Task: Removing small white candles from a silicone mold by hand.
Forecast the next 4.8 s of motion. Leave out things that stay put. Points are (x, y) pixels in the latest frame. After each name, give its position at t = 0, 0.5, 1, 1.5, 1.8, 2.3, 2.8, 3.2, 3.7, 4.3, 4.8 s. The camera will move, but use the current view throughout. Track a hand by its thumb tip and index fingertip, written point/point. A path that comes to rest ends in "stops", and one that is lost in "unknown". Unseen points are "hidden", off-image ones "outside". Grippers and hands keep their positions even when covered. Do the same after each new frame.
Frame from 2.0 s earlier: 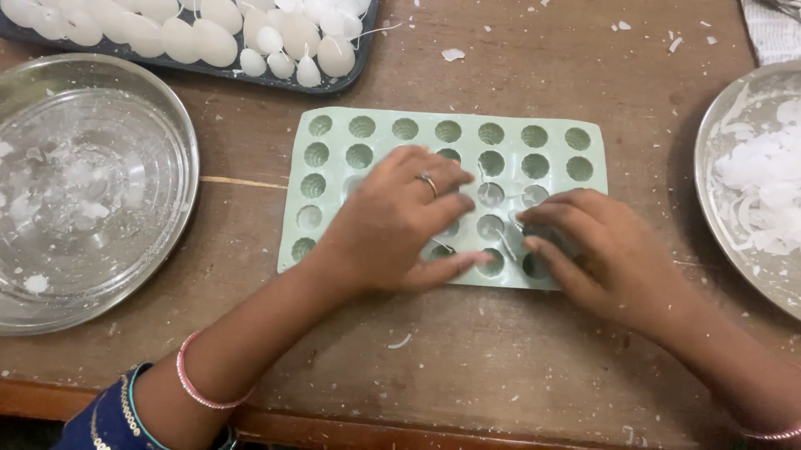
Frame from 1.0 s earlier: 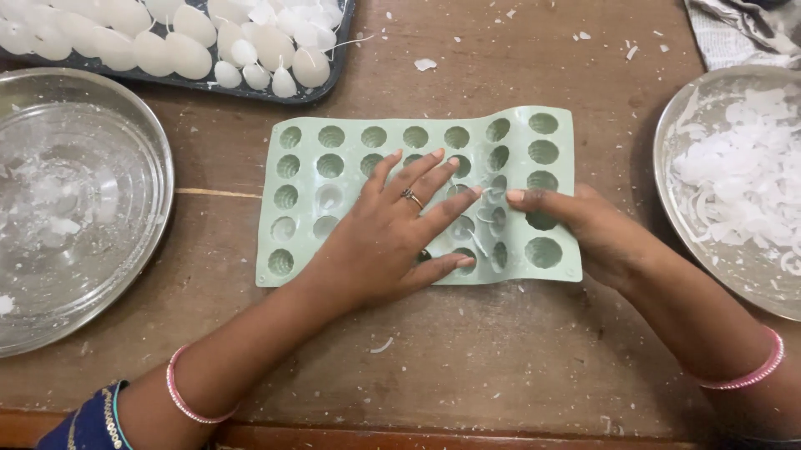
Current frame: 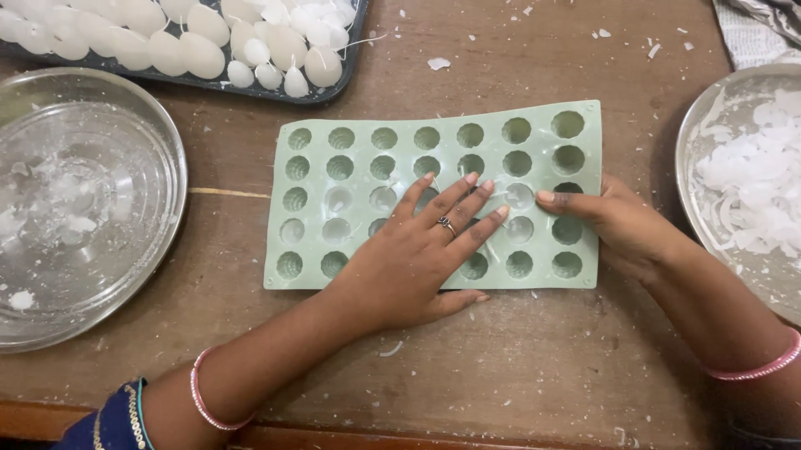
light green silicone mold: (429, 200) (437, 197) (432, 197) (433, 205) (439, 202) (439, 200) (440, 192) (438, 182) stops
small white candle: (519, 196) (530, 217) (523, 187) (518, 196) (514, 203) (478, 203) (301, 65) (204, 46) (257, 62) (260, 66) (272, 72)
small white candle: (519, 229) (522, 227) (526, 224) (520, 226) (522, 225) (521, 225) (527, 214) (527, 206) stops
left hand: (486, 301)/(501, 211) (476, 291)/(493, 216) (500, 280)/(489, 203) (514, 215)/(542, 170) (521, 220)/(519, 185) (492, 202)/(484, 181) (314, 67)/(303, 42) (222, 45)/(198, 25) (267, 63)/(247, 43) (286, 60)/(253, 46) (484, 223)/(476, 161)
right hand: (546, 198)/(533, 187) (552, 192)/(536, 173) (554, 186)/(531, 175) (552, 191)/(528, 185) (555, 187)/(528, 180) (554, 189)/(529, 177) (557, 183)/(535, 170) (557, 173)/(537, 167) (555, 175)/(537, 166) (557, 176)/(539, 162) (552, 206)/(533, 170)

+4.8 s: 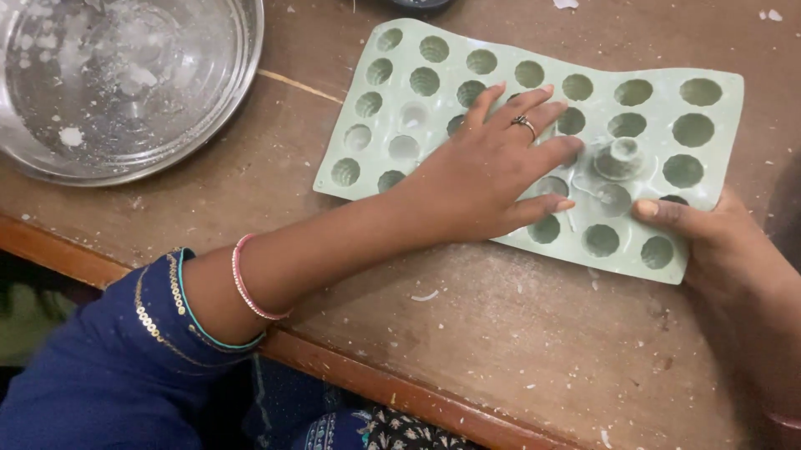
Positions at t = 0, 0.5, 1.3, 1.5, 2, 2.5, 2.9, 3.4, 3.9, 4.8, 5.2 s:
light green silicone mold: (519, 146) (507, 152) (514, 148) (510, 153) (517, 157) (512, 151) (510, 151) (503, 161) (522, 156) (522, 150) (519, 144)
small white candle: (611, 200) (598, 200) (604, 190) (599, 198) (609, 205) (606, 203) (602, 202) (609, 211) (616, 219) (615, 204) (617, 195)
right hand: (644, 208)/(628, 164) (630, 201)/(603, 164) (629, 196)/(622, 174) (617, 206)/(619, 178) (626, 217)/(630, 189) (670, 201)/(652, 165) (708, 169)/(657, 145) (650, 190)/(650, 173) (746, 169)/(686, 163) (652, 190)/(652, 154) (646, 197)/(655, 166)

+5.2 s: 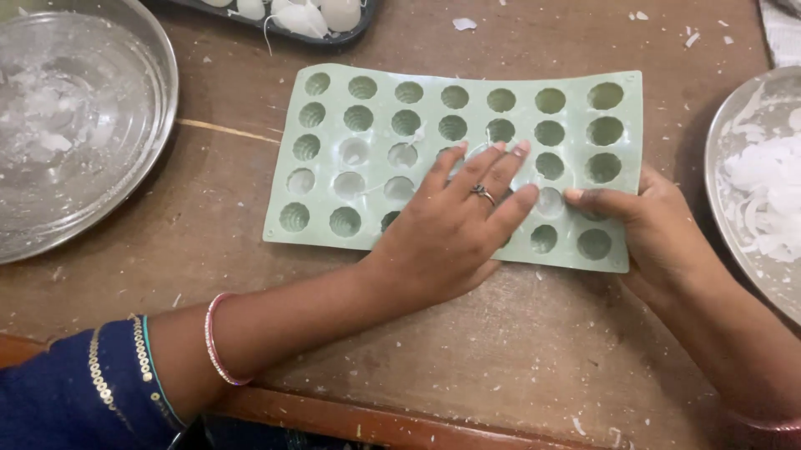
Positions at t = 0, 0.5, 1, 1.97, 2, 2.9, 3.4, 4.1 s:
light green silicone mold: (453, 162) (448, 165) (445, 156) (446, 156) (445, 156) (467, 147) (475, 148) (478, 151)
small white candle: (548, 201) (549, 199) (545, 197) (539, 194) (539, 193) (559, 192) (561, 200) (572, 203)
left hand: (502, 255)/(530, 194) (506, 256)/(539, 165) (511, 225)/(548, 167) (507, 228)/(537, 190) (507, 227)/(537, 187) (510, 230)/(531, 177) (509, 237)/(524, 186) (542, 264)/(542, 181)
right hand: (575, 200)/(579, 169) (576, 198)/(567, 166) (607, 160)/(545, 165) (555, 197)/(545, 182) (555, 195)/(545, 182) (585, 179)/(571, 153) (592, 184)/(574, 155) (590, 181)/(572, 160)

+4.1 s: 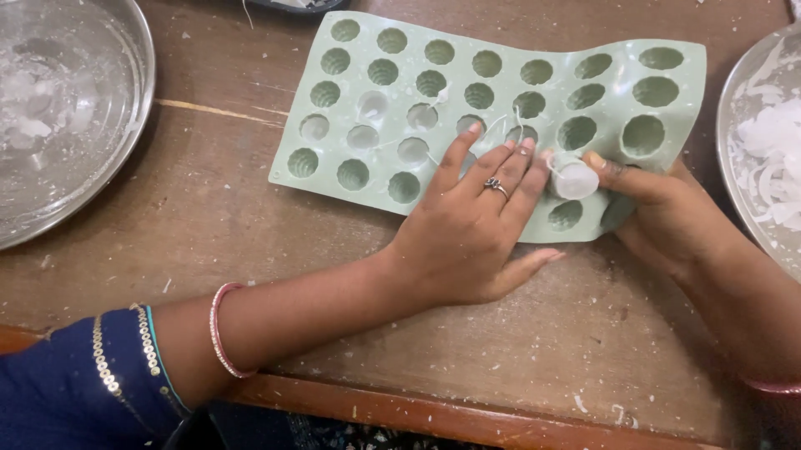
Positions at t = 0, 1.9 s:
left hand: (545, 243)/(544, 156) outside

